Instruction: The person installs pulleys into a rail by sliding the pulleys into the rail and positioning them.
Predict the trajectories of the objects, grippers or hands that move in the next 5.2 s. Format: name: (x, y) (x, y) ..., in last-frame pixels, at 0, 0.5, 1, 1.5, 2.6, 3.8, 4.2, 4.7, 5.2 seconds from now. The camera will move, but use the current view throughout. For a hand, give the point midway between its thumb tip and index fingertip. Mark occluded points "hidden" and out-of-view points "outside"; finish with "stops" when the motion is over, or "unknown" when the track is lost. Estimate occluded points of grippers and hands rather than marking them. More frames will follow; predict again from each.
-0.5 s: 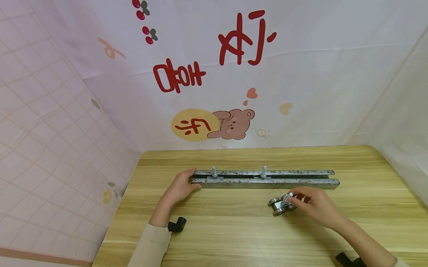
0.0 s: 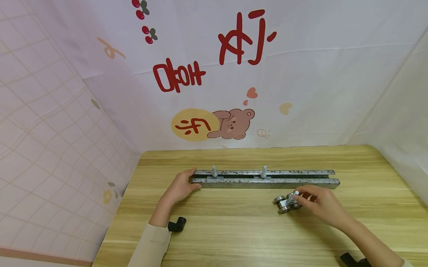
four-wheeled metal pulley with bolt: (288, 203) (294, 201) (301, 200) (311, 199) (326, 197) (344, 195) (350, 194) (353, 189) (354, 184)
right hand: (295, 198) (302, 197) (311, 196) (320, 194) (338, 190) (358, 187) (363, 185) (366, 180) (369, 174)

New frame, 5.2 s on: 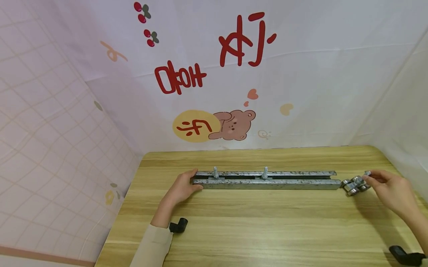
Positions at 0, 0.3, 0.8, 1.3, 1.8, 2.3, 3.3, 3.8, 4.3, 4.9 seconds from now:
four-wheeled metal pulley with bolt: (356, 185) (355, 183) (352, 180) (348, 179) (345, 179) (339, 178) (333, 178) (326, 178) (323, 177) hidden
right hand: (370, 175) (369, 173) (364, 170) (359, 170) (355, 171) (348, 172) (341, 172) (335, 172) (332, 172) unknown

